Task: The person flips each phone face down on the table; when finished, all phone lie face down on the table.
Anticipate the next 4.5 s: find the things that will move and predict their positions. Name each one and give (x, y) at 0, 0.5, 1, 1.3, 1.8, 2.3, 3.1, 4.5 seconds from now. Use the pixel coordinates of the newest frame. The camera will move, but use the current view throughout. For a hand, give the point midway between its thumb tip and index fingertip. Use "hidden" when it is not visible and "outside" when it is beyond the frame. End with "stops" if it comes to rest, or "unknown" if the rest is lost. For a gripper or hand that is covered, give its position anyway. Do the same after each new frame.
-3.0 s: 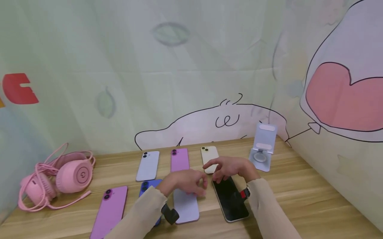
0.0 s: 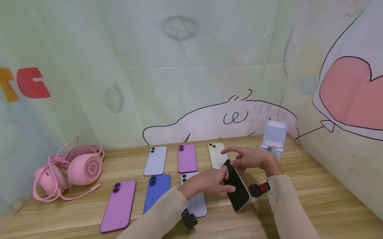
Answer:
pale lavender phone with black screen: (236, 187) (233, 185) (229, 187) (227, 188) (226, 189) (224, 190) (225, 191) (226, 193)
left hand: (222, 183) (222, 175) (220, 171) (218, 174) (214, 177) (211, 179) (209, 183) (210, 186)
right hand: (218, 158) (214, 156) (215, 163) (215, 167) (216, 168) (216, 167) (219, 167) (219, 168)

